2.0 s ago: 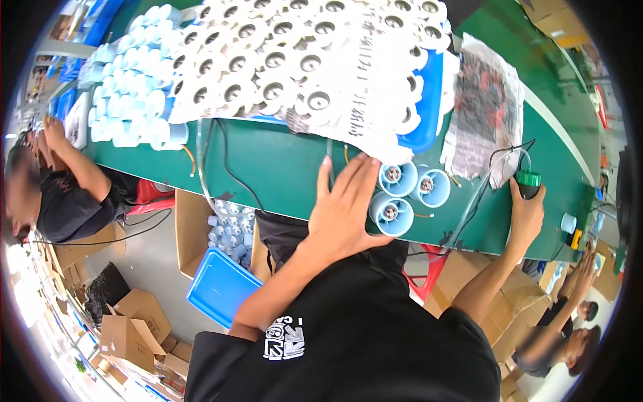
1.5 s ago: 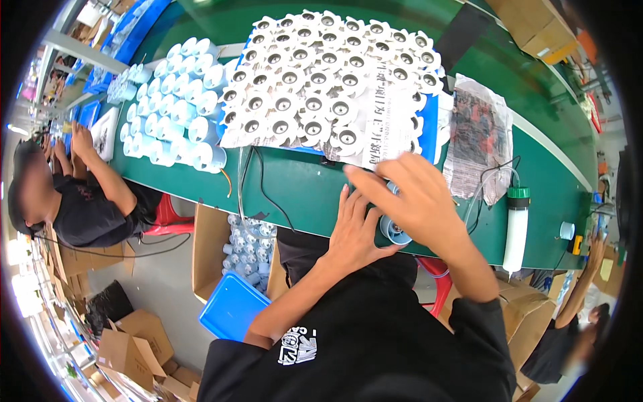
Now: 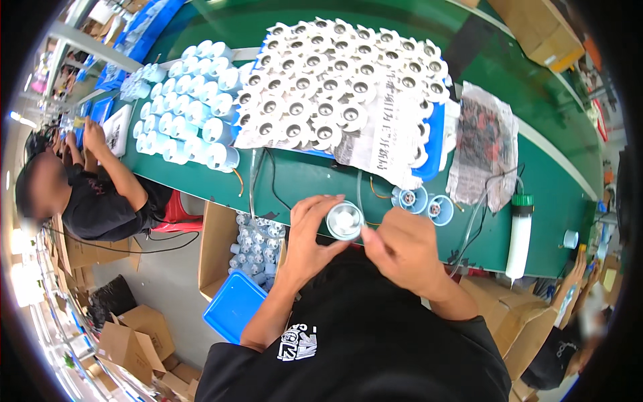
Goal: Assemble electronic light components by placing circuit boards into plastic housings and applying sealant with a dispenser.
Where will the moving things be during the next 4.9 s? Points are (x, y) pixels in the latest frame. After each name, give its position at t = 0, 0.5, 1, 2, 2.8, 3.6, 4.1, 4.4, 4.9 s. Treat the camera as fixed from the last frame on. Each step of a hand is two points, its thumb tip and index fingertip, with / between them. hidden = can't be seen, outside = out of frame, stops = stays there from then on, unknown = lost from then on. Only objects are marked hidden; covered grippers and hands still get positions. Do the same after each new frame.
light blue plastic housing: (345, 221) (312, 175) stops
light blue plastic housing: (410, 198) (410, 198) (410, 198) (387, 223) (360, 227) (312, 206) stops
white fan blade rotor: (345, 220) (311, 175) stops
white fan blade rotor: (351, 115) (359, 115) (354, 113) (390, 223) (360, 227) (311, 207) stops
white fan blade rotor: (360, 88) (360, 88) (360, 88) (360, 88) (360, 88) (375, 111) (455, 213) (440, 212) (432, 211)
left hand: (347, 235)/(340, 199) (347, 220)/(339, 202) (406, 215)/(389, 181) (383, 240)/(384, 206) (363, 243)/(354, 210) (375, 244)/(373, 226) (428, 229)/(433, 194) (426, 228)/(431, 195) (423, 226)/(427, 195)
right hand: (360, 233)/(380, 242) (373, 145)/(366, 135) (374, 141)/(364, 132) (401, 229)/(412, 219) (407, 216)/(423, 234) (383, 143)/(377, 131) (462, 219)/(459, 218) (448, 210)/(453, 209) (468, 201)/(462, 220)

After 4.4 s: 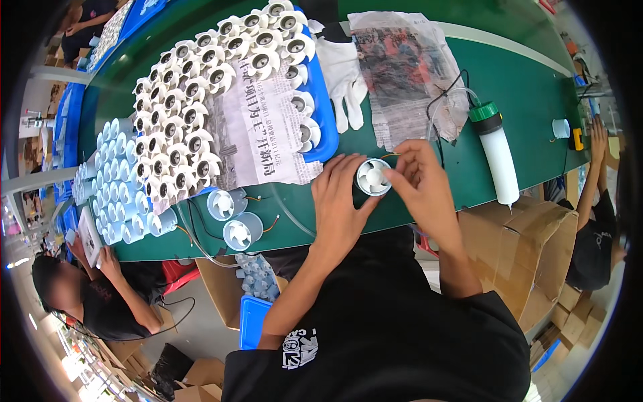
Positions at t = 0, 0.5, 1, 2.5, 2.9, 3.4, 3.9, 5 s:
light blue plastic housing: (225, 204) (225, 204) (225, 204) (237, 207) (139, 264) hidden hidden hidden
light blue plastic housing: (241, 232) (241, 232) (241, 232) (211, 232) (153, 278) hidden hidden hidden
light blue plastic housing: (374, 177) (371, 176) (257, 271) (250, 247) (158, 270) (138, 247) (133, 238) hidden
white fan blade rotor: (222, 204) (222, 204) (222, 204) (233, 206) (136, 266) hidden hidden hidden
white fan blade rotor: (238, 234) (238, 234) (238, 234) (207, 234) hidden hidden hidden hidden
white fan blade rotor: (375, 178) (368, 178) (250, 276) (246, 247) (157, 269) hidden hidden hidden
left hand: (378, 194)/(363, 159) (373, 193)/(358, 161) (292, 276)/(238, 256) (239, 240)/(237, 221) (151, 275)/(143, 270) (127, 236)/(126, 237) (120, 223)/(120, 228) (300, 207)/(309, 219)
right hand: (389, 167)/(396, 162) (407, 148)/(411, 171) (386, 175)/(381, 180) (378, 172)/(377, 174) (376, 172)/(375, 173) (374, 173)/(375, 175) (374, 177)/(374, 179) (356, 196)/(360, 192)

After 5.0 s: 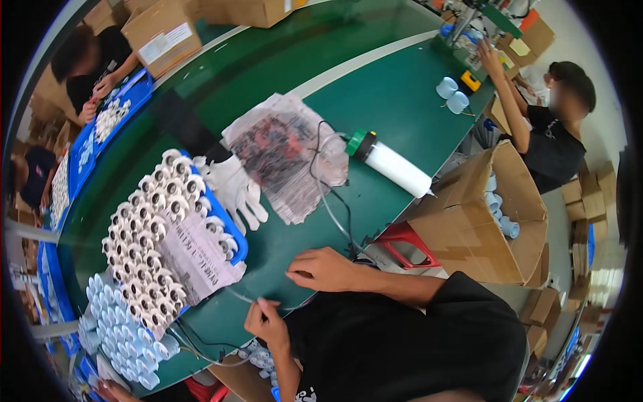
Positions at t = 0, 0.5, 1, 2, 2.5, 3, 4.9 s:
white sealant dispenser with green cap: (392, 166) (392, 166) (392, 166) (389, 153) (392, 153) (312, 194) (358, 165)
light blue plastic housing: (457, 103) (454, 103) (369, 106) (275, 283) (275, 283) (277, 278) (283, 274)
light blue plastic housing: (447, 88) (445, 88) (345, 109) (288, 266) stops
left hand: (260, 299)/(273, 304) (261, 308)/(276, 311) (271, 304)/(277, 308) (323, 294)/(262, 291) (297, 295)/(242, 284) (298, 287)/(257, 270) (297, 287)/(262, 272)
right hand: (293, 270)/(296, 265) (451, 93)/(450, 83) (382, 112)/(371, 102) (364, 155)/(375, 122) (367, 150)/(372, 125) (345, 126)/(244, 167) (399, 134)/(322, 138)

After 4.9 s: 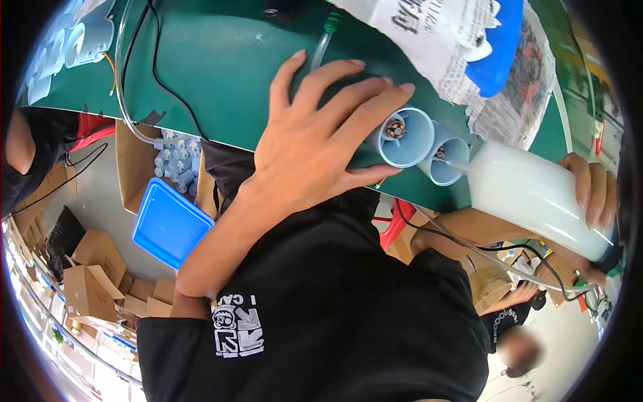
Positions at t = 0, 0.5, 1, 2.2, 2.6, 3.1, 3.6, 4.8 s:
white sealant dispenser with green cap: (543, 201) (542, 188) (540, 191) (519, 188) (512, 202) stops
light blue plastic housing: (403, 136) (401, 127) (401, 127) (400, 128) (396, 135) (388, 118) (390, 126) (358, 144)
white fan blade rotor: hidden hidden hidden hidden hidden outside outside (371, 156)
left hand: (379, 159)/(399, 100) (418, 183)/(445, 136) (417, 181)/(442, 138) (423, 181)/(440, 124) (392, 155)/(400, 99) (385, 147)/(384, 83) (390, 149)/(389, 85) (348, 163)/(371, 110)
right hand: (591, 292)/(606, 230) (584, 296)/(608, 205) (571, 306)/(609, 197) (514, 160)/(537, 170) (391, 60)/outside outside outside (390, 178)/(395, 163)

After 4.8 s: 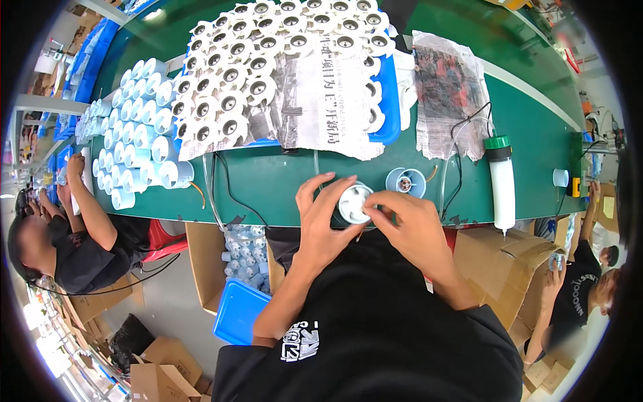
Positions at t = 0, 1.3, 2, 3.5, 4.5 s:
light blue plastic housing: (355, 203) (270, 178) (270, 178) (274, 167) (212, 255)
light blue plastic housing: (406, 184) (406, 184) (399, 185) (305, 191) (225, 256)
white fan blade rotor: (355, 204) (268, 178) (268, 178) (271, 167) (209, 256)
white fan blade rotor: (379, 42) (386, 58) (402, 185) (302, 195) (222, 258)
left hand: (359, 219)/(352, 182) (406, 221)/(395, 173) (397, 202)/(390, 167) (295, 195)/(282, 175) (221, 257)/(219, 259)
right hand: (374, 212)/(372, 203) (397, 91)/(390, 77) (416, 184)/(418, 180) (417, 178)/(419, 194) (411, 171)/(419, 187)

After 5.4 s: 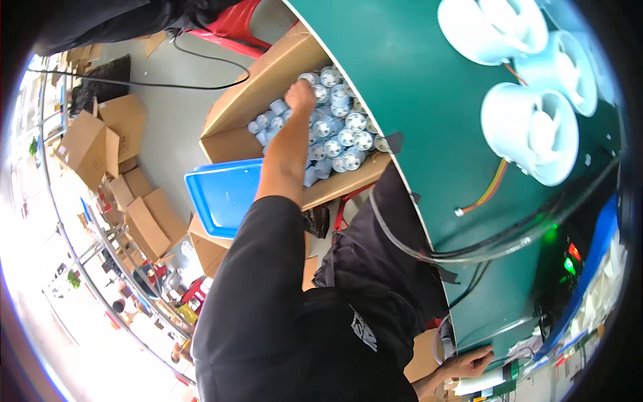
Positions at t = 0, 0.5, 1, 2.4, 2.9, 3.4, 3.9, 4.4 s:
white sealant dispenser with green cap: (484, 380) (484, 380) (484, 380) (484, 380) (484, 380) (492, 369) outside (503, 391)
light blue plastic housing: hidden hidden hidden (498, 391) (487, 353) (484, 324) (485, 334) (487, 342)
light blue plastic housing: hidden hidden hidden (499, 382) (502, 350) stops
left hand: (304, 86)/(301, 86) (304, 81)/(302, 82) (277, 106)/(281, 104) (476, 257)/(451, 255) (455, 344)/(502, 338) (469, 327)/(506, 318) (471, 335)/(505, 329) (471, 340)/(507, 335)
right hand: (493, 347)/(481, 351) (494, 346)/(483, 350) (478, 332)/(469, 341) (501, 386)/(496, 392) (491, 355)/(488, 357) (503, 359)/(510, 373) outside unknown

